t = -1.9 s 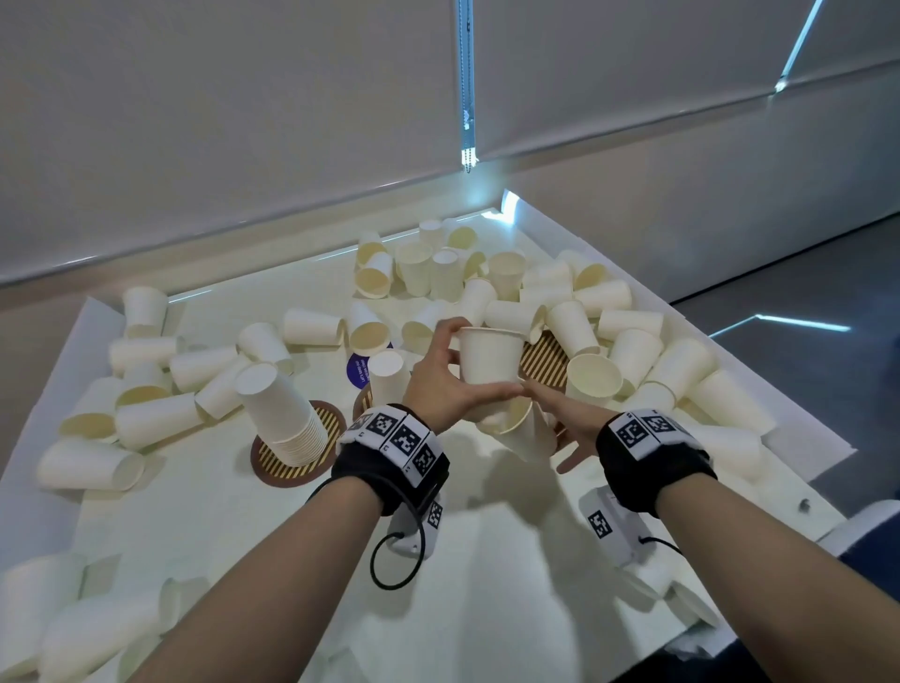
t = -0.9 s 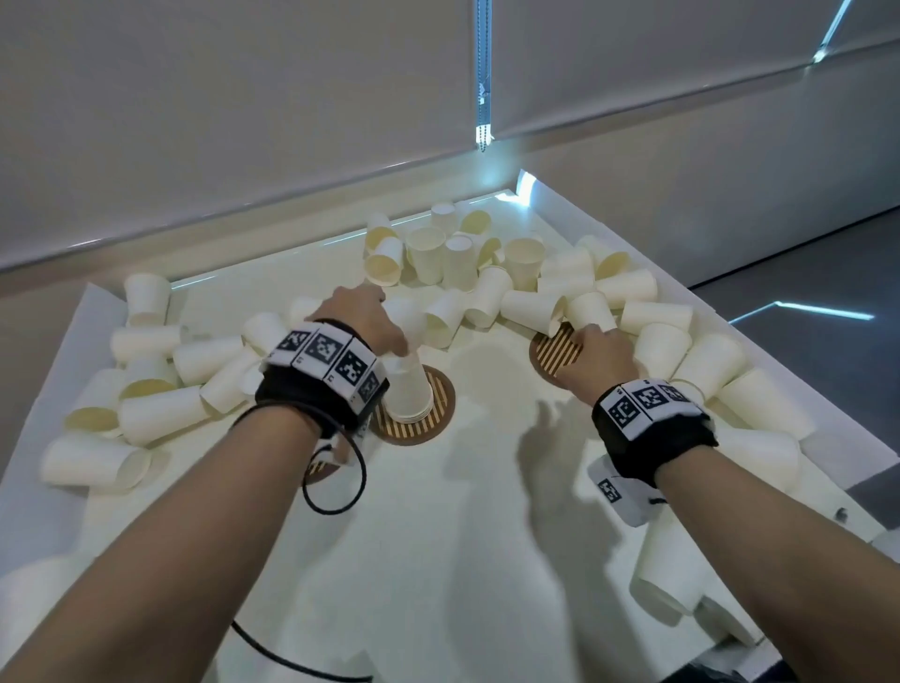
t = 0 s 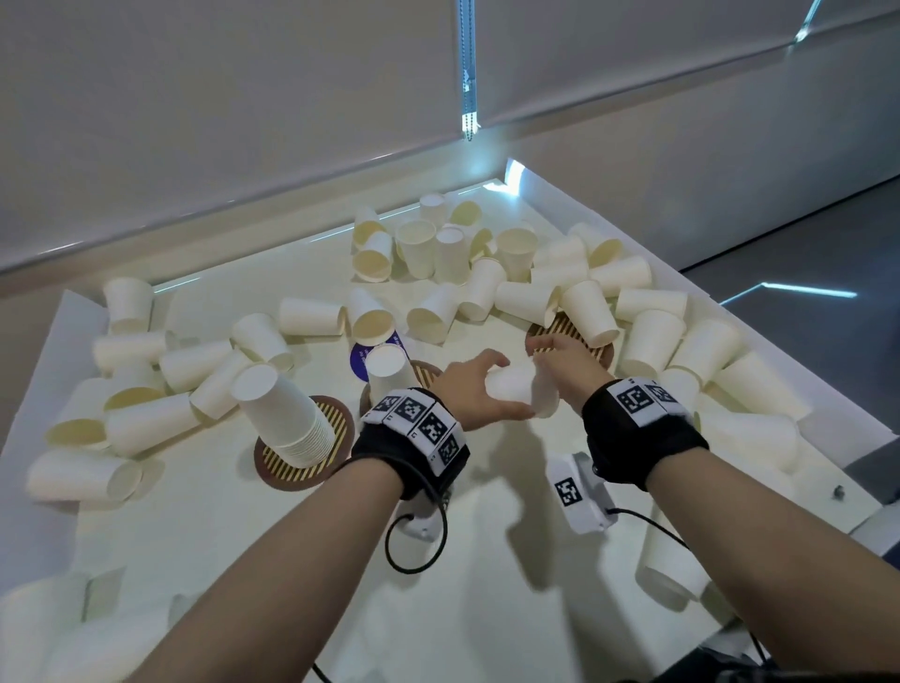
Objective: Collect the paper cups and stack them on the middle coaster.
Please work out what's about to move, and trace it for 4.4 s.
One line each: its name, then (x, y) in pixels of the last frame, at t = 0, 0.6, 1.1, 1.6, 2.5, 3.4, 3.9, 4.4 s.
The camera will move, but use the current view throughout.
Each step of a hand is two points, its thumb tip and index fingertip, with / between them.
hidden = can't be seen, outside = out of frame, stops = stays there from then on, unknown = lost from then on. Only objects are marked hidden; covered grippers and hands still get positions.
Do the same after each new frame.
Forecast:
white paper cup: (520, 387) (529, 393) (527, 343) (522, 351) hidden hidden hidden hidden
white paper cup: (678, 389) (643, 414) (536, 435) (512, 432) (483, 415) (392, 357) (389, 365) (386, 372)
white paper cup: (675, 555) (675, 555) (675, 555) (675, 555) (675, 555) (675, 555) (675, 555) (568, 441)
left hand: (531, 408)/(506, 361) (534, 401)/(500, 371) (535, 360)/(505, 297) (541, 384)/(482, 302) (518, 364)/(491, 369) (401, 312)/(375, 294) (413, 355)/(398, 312) (564, 440)/(529, 379)
right hand: (536, 356)/(524, 347) (669, 406)/(677, 386) (569, 404)/(543, 391) (535, 389)/(521, 385) (497, 360)/(497, 368) (577, 443)/(597, 418) (672, 538)/(685, 513) (558, 420)/(546, 409)

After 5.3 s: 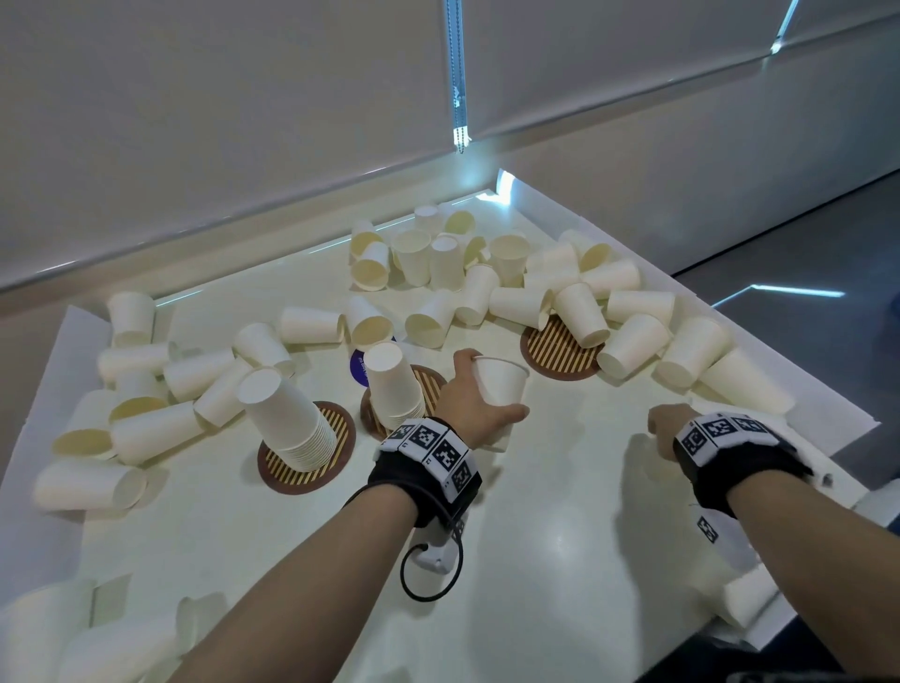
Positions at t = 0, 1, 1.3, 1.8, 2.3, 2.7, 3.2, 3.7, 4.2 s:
white paper cup: (498, 391) (432, 341) (440, 339) hidden hidden hidden hidden hidden hidden
white paper cup: hidden (484, 391) (480, 360) (398, 322) (389, 366) stops
white paper cup: hidden (627, 548) (627, 548) (627, 548) (588, 499) (529, 417) (503, 381) (497, 364) (439, 292)
white paper cup: (748, 594) (748, 594) (748, 594) (748, 594) (748, 594) (748, 594) (651, 499) (581, 431) (502, 342)
left hand: (524, 402)/(477, 351) (452, 321)/(415, 338) (449, 336)/(443, 329) (430, 339)/(381, 295) (418, 354)/(350, 324) (551, 449)/(523, 380) (519, 409)/(482, 355) (519, 398)/(483, 328) (458, 325)/(452, 347)
right hand: (664, 442)/(658, 434) (487, 403)/(487, 412) (474, 392)/(482, 372) (504, 413)/(505, 367) (571, 468)/(581, 455) (526, 383)/(523, 396) (673, 499)/(676, 489) (570, 397)/(581, 397) (522, 339)/(510, 351)

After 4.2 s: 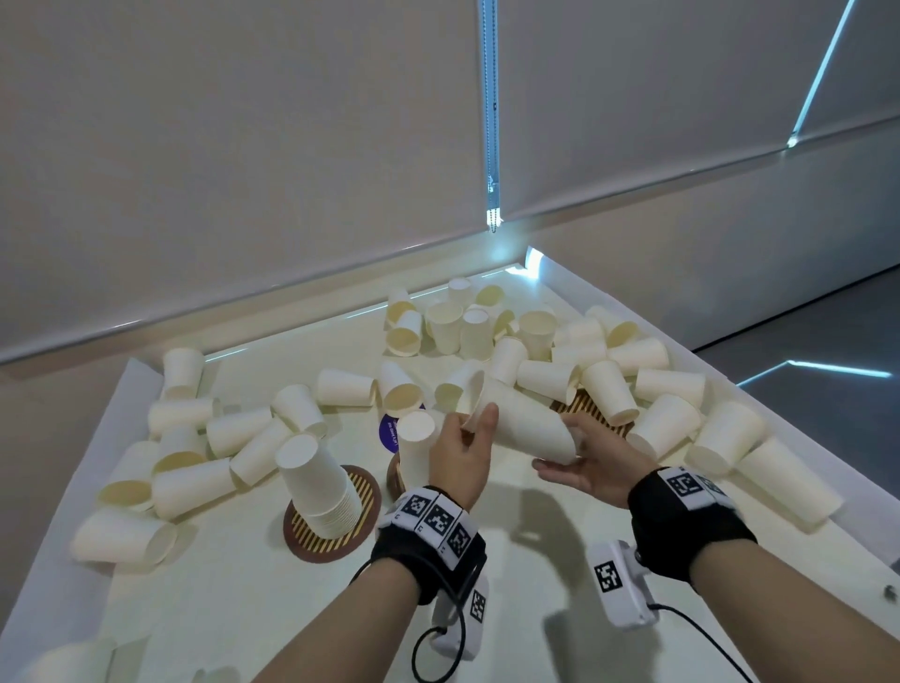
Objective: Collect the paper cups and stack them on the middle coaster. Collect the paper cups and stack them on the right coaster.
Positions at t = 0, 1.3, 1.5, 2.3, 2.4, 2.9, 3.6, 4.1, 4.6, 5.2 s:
white paper cup: (534, 427) (422, 390) (421, 423) (421, 413) (421, 412) (421, 412) (421, 412) (421, 412) (421, 412) hidden
white paper cup: (664, 427) (664, 427) (664, 427) (652, 418) (630, 465) (557, 420) (532, 414) (536, 420) (550, 443) hidden
white paper cup: (726, 438) (726, 438) (726, 438) (726, 438) (726, 438) (726, 438) (717, 411) (695, 433) (573, 432) (483, 362)
left hand: (490, 404)/(483, 423) (448, 412)/(408, 377) (442, 434)/(406, 409) (483, 379)/(469, 360) (502, 387)/(493, 374) (574, 445)/(537, 398) (556, 428)/(517, 395) (555, 441)/(528, 387) (564, 467)/(547, 413) (482, 342)/(465, 325)
right hand: (553, 419)/(539, 429) (428, 397)/(422, 358) (450, 403)/(450, 372) (622, 437)/(663, 409) (623, 429)/(656, 418) (554, 396)/(555, 403) (677, 433)/(698, 429) (683, 421)/(713, 394) (576, 409)/(580, 430) (538, 378)/(532, 384)

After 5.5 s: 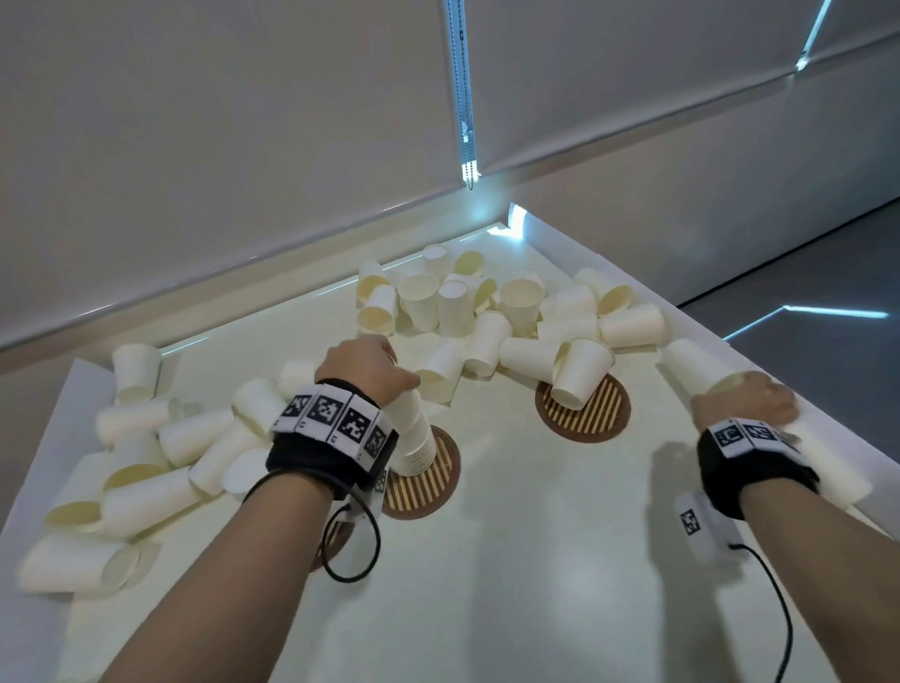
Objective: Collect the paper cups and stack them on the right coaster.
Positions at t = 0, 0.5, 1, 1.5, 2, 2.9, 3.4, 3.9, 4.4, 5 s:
white paper cup: (832, 468) (690, 421) (573, 413) (557, 393) (550, 406) hidden hidden hidden hidden hidden
white paper cup: (697, 368) (697, 368) (697, 368) (681, 374) (556, 413) (402, 404) (391, 401) stops
white paper cup: (581, 373) (581, 373) (581, 373) (581, 373) (581, 373) (577, 370) (566, 386) (507, 365) (505, 346) (557, 358)
left hand: (413, 375)/(394, 361) (484, 374)/(469, 345) (581, 392)/(550, 405) (552, 379)/(522, 390) (557, 446)/(524, 383) (418, 387)/(396, 359) (513, 389)/(498, 367) (508, 367)/(482, 347) (504, 348)/(475, 332) (561, 362)/(529, 338)
right hand: (701, 405)/(752, 385) (645, 444)/(684, 426) (570, 405)/(566, 379) (696, 369)/(702, 367) (534, 379)/(526, 384) (587, 363)/(605, 344) (587, 354)/(587, 364) (535, 350)/(531, 345) (564, 349)/(560, 341) (600, 352)/(594, 351)

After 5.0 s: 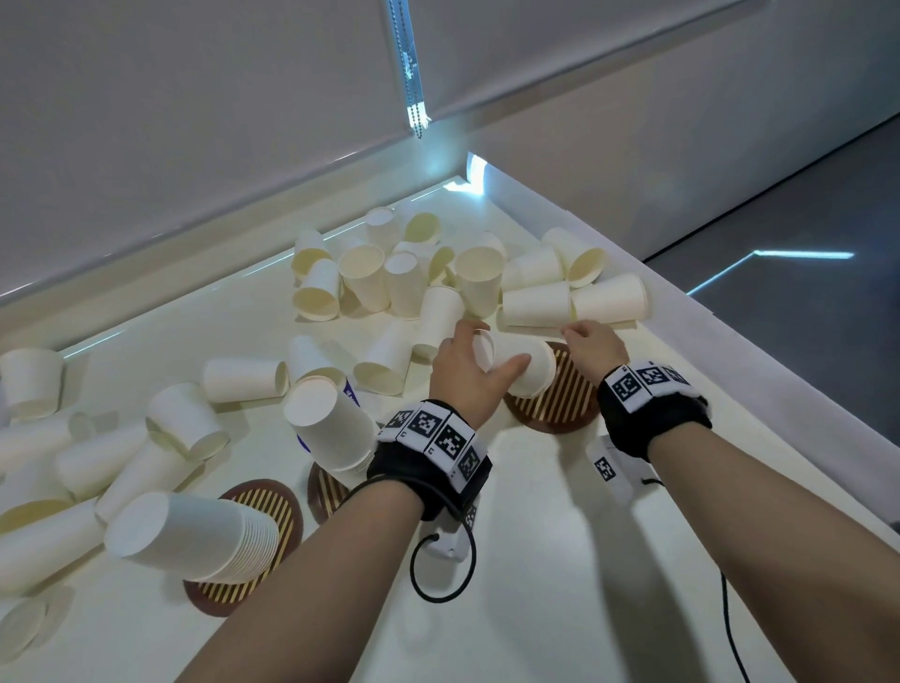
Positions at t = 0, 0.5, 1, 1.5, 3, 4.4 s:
white paper cup: (515, 363) (501, 370) (480, 374) hidden hidden hidden
white paper cup: (537, 306) (537, 306) (537, 306) (522, 316) (441, 309) (466, 378)
white paper cup: (612, 299) (612, 299) (612, 299) (612, 299) (473, 347) hidden
round brown striped coaster: (554, 390) (504, 413) (478, 404) stops
left hand: (525, 353)/(487, 324) (514, 372)/(493, 337) (486, 388)/(470, 348) (521, 333)/(483, 301) (475, 295)/(432, 266) (468, 395)/(473, 330)
right hand: (570, 331)/(564, 328) (528, 386)/(525, 373) (554, 315)/(595, 289) (552, 316)/(554, 322) (477, 323)/(477, 333) (494, 376)/(475, 365)

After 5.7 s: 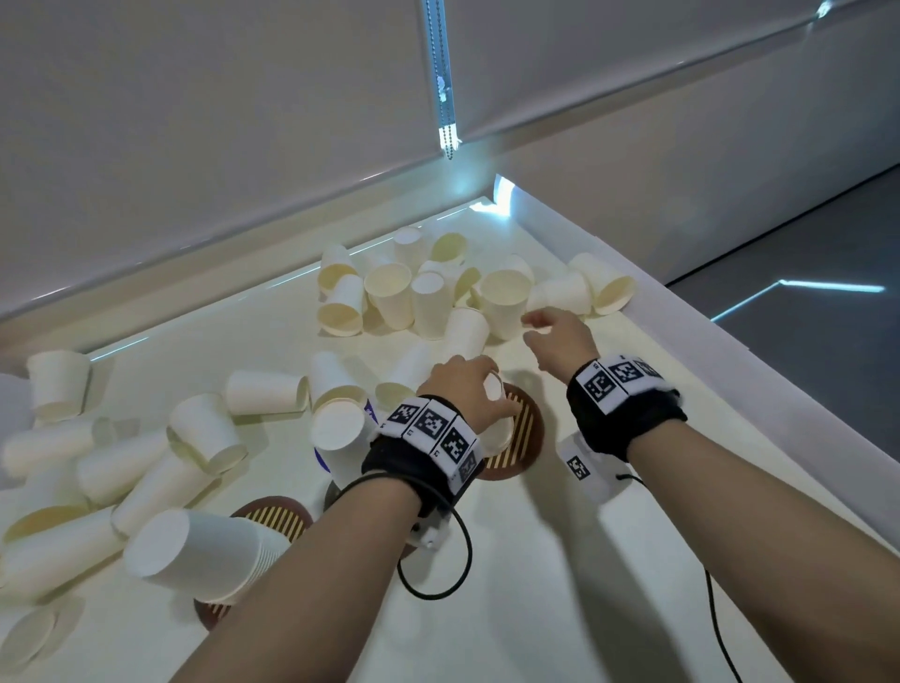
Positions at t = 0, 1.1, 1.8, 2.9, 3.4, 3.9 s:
white paper cup: (503, 300) (452, 284) (462, 325) (488, 421) (488, 421) hidden
white paper cup: (464, 337) (464, 337) (490, 335) hidden hidden hidden
white paper cup: (602, 283) (602, 283) (602, 283) (604, 294) (613, 305) (589, 313)
white paper cup: (560, 294) (560, 294) (560, 294) (560, 294) (560, 294) (549, 322)
left hand: (522, 396)/(497, 370) (473, 293)/(433, 268) (476, 297)/(434, 286) (531, 358)/(505, 354) (518, 352)/(507, 343) (561, 304)/(501, 269)
right hand: (530, 332)/(524, 315) (482, 309)/(483, 286) (495, 303)/(492, 322) (608, 286)/(618, 286) (616, 313)/(637, 311) (568, 274)/(571, 276)

